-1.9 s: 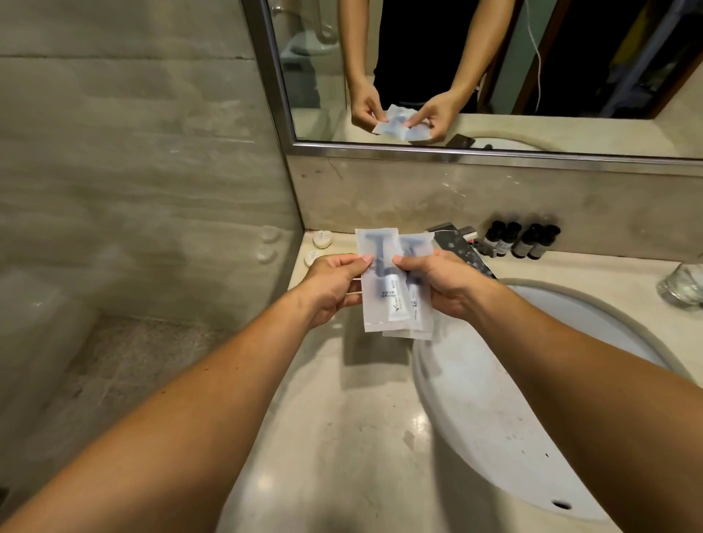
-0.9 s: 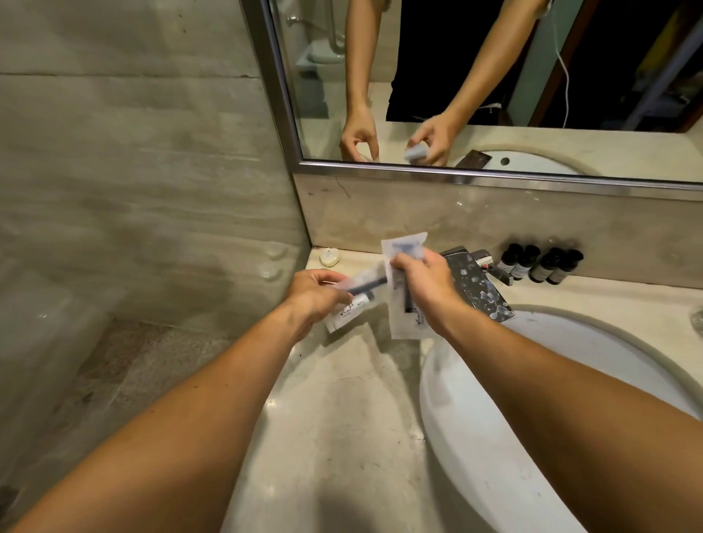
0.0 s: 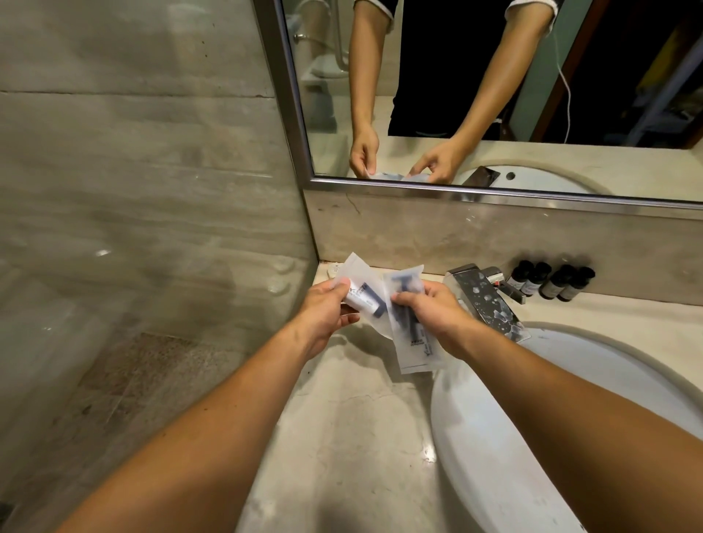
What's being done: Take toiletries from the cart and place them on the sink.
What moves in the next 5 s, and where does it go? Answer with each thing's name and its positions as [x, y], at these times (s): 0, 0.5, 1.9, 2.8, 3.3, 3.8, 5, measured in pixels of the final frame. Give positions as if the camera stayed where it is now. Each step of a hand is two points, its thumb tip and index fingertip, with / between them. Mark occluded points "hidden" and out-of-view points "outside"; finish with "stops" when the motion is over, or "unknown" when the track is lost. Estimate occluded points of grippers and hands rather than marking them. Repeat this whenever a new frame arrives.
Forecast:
translucent razor kit packet: [366, 293] [364, 293] [370, 312] [366, 303] stops
translucent razor kit packet: [411, 321] [409, 320] [412, 333] [384, 299] [399, 331] [397, 322] [363, 300]
left hand: [346, 281]/[360, 285] [347, 278]/[358, 282] [369, 307]/[356, 302] [365, 287]/[363, 289] [379, 314]/[375, 326] [370, 329]/[377, 299] [355, 328]/[358, 290]
right hand: [392, 298]/[393, 301] [391, 298]/[390, 298] [402, 306]/[401, 307] [391, 314]/[401, 307] [395, 328]/[398, 327] [400, 308]/[401, 312] [376, 300]/[378, 297]

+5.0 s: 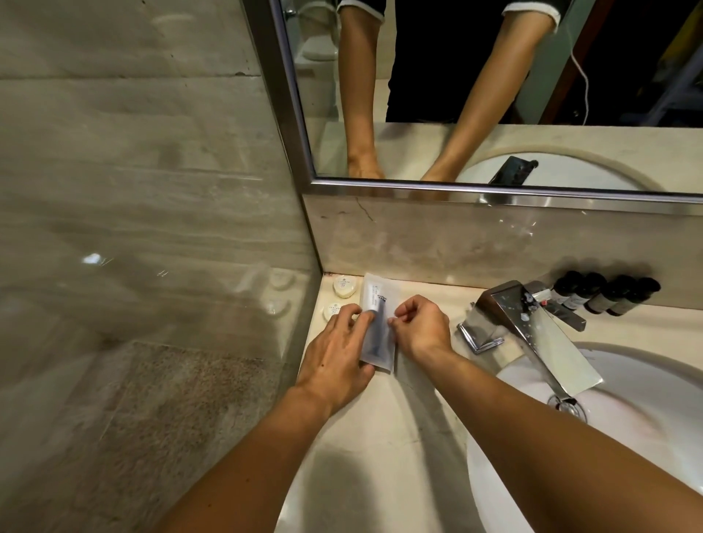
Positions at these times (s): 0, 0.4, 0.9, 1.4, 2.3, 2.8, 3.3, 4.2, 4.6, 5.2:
left hand: [371, 359]/[373, 311] [373, 358]/[365, 301] [353, 373]/[352, 310] outside/[397, 471] unknown
right hand: [392, 320]/[396, 318] [403, 316]/[398, 320] [431, 345]/[424, 330] outside/[566, 479] unknown

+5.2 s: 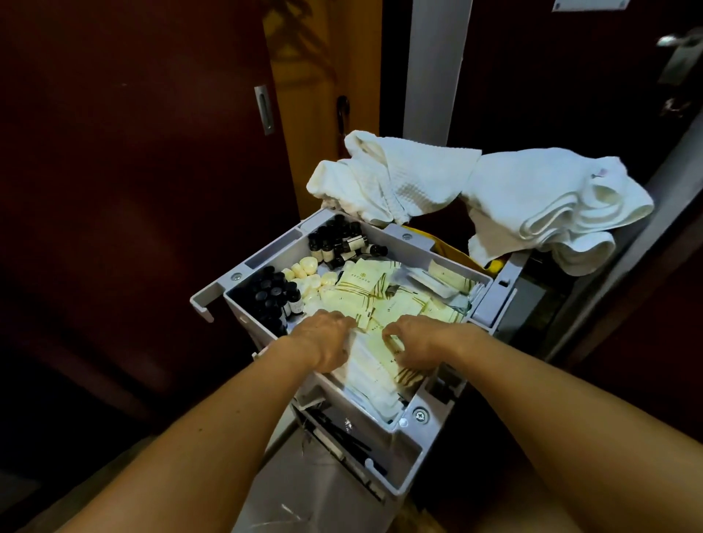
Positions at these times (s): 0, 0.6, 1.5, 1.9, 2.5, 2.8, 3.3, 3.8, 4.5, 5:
pale yellow striped sachet: hidden [351, 300] [308, 273] [311, 272] [323, 284] [313, 302] [298, 403] outside hidden hidden
pale yellow striped sachet: hidden [395, 320] [341, 300] [348, 283] [359, 300] [356, 301] [347, 380] outside hidden hidden
left hand: [345, 346]/[357, 319] [360, 311]/[348, 308] [319, 291]/[314, 286] [321, 278]/[303, 284] [325, 290]/[322, 279] [301, 308]/[311, 291] [284, 421]/[296, 398] outside unknown
right hand: [394, 362]/[379, 332] [386, 291]/[389, 306] [343, 316]/[340, 294] [346, 297]/[357, 281] [352, 301]/[352, 294] [356, 300]/[346, 297] [350, 377]/[335, 377] outside unknown

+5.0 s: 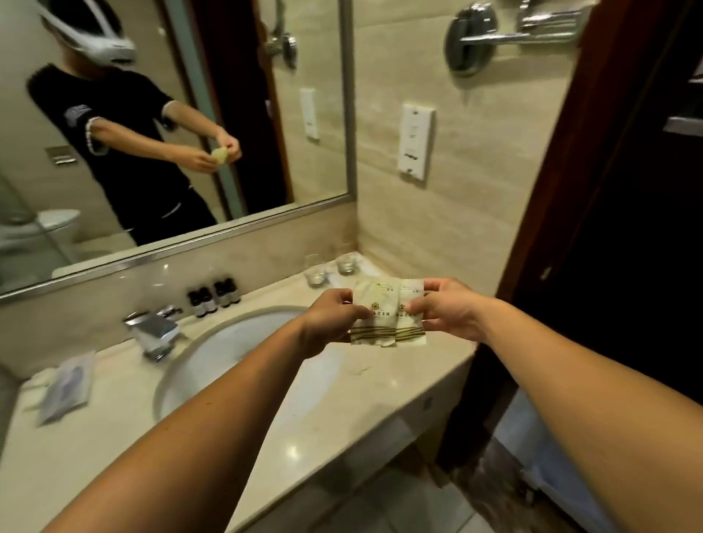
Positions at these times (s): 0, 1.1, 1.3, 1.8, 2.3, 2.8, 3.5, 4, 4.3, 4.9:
translucent razor kit packet: [80, 385] [80, 385] [80, 385] [80, 385] [80, 385] [80, 385] [80, 385] [80, 385] [83, 376] [84, 370]
translucent razor kit packet: [63, 390] [63, 390] [63, 390] [63, 390] [63, 390] [63, 390] [63, 390] [63, 390] [66, 377] [70, 371]
pale yellow striped sachet: [375, 311] [131, 323] [94, 336] [74, 383] [56, 390] [60, 388] [106, 351] [108, 357] [116, 357] [115, 356]
pale yellow striped sachet: [412, 312] [147, 313] [107, 326] [99, 362] [99, 361] [99, 353] [98, 368] hidden hidden hidden
left hand: [368, 317]/[369, 314] [117, 326]/[112, 323] [76, 337]/[71, 337] [44, 384]/[47, 384] [30, 390]/[34, 388] [35, 387]/[42, 383] [65, 359]/[64, 361] [87, 377]/[49, 387] [89, 379]/[57, 385] [91, 385]/[75, 382]
right hand: [408, 317]/[400, 296] [145, 328]/[134, 324] [103, 338]/[106, 326] [115, 362]/[104, 359] [111, 371]/[110, 356] [113, 363]/[103, 360] [106, 354]/[108, 356] [95, 371]/[91, 366] [106, 375]/[100, 370] [111, 366]/[108, 360]

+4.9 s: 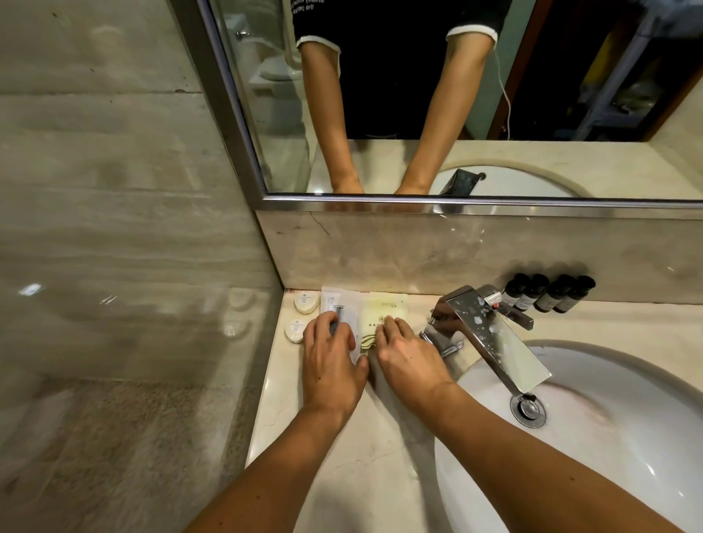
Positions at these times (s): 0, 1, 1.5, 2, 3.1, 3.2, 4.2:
left hand: [364, 359]/[352, 349] [367, 334]/[357, 314] [352, 339]/[350, 324] [394, 441]/[388, 396] unknown
right hand: [393, 345]/[384, 325] [393, 342]/[384, 306] [394, 357]/[387, 307] [455, 442]/[434, 389] unknown

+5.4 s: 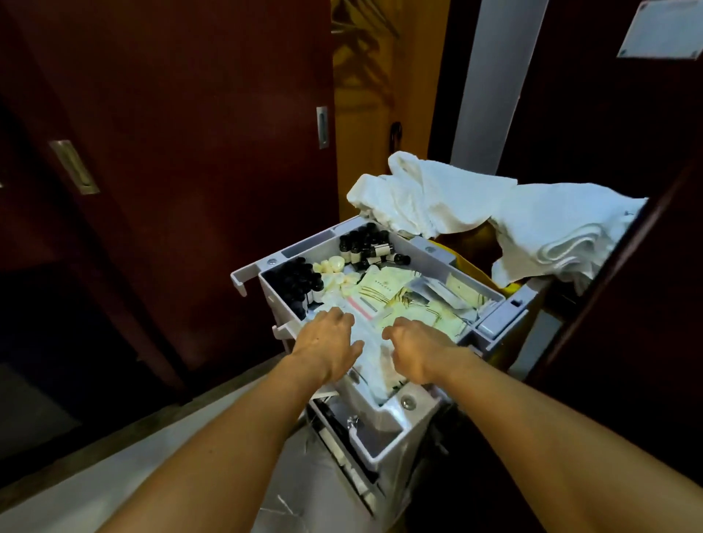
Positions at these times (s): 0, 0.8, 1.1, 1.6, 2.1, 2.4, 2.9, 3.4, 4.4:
small white packet with pink strip: [360, 309] [365, 306] [367, 292] [398, 280] [394, 283] [389, 281] [386, 277] [372, 254] [349, 300]
small white packet with pink strip: [442, 292] [442, 292] [442, 292] [433, 283] [433, 291] [429, 290] [415, 285] [391, 275] [370, 308]
left hand: [363, 336]/[350, 316] [371, 315]/[361, 296] [366, 290]/[368, 289] [398, 270]/[393, 271] [387, 278]/[387, 269] [381, 278]/[382, 274] [376, 275]/[378, 268] [381, 265]/[386, 260] [335, 300]/[357, 290]
right hand: [395, 349]/[385, 333] [377, 328]/[374, 317] [375, 296]/[375, 300] [431, 283]/[436, 272] [439, 310]/[445, 296] [424, 304]/[437, 283] [412, 298]/[419, 277] [403, 286]/[392, 273] [368, 302]/[372, 302]

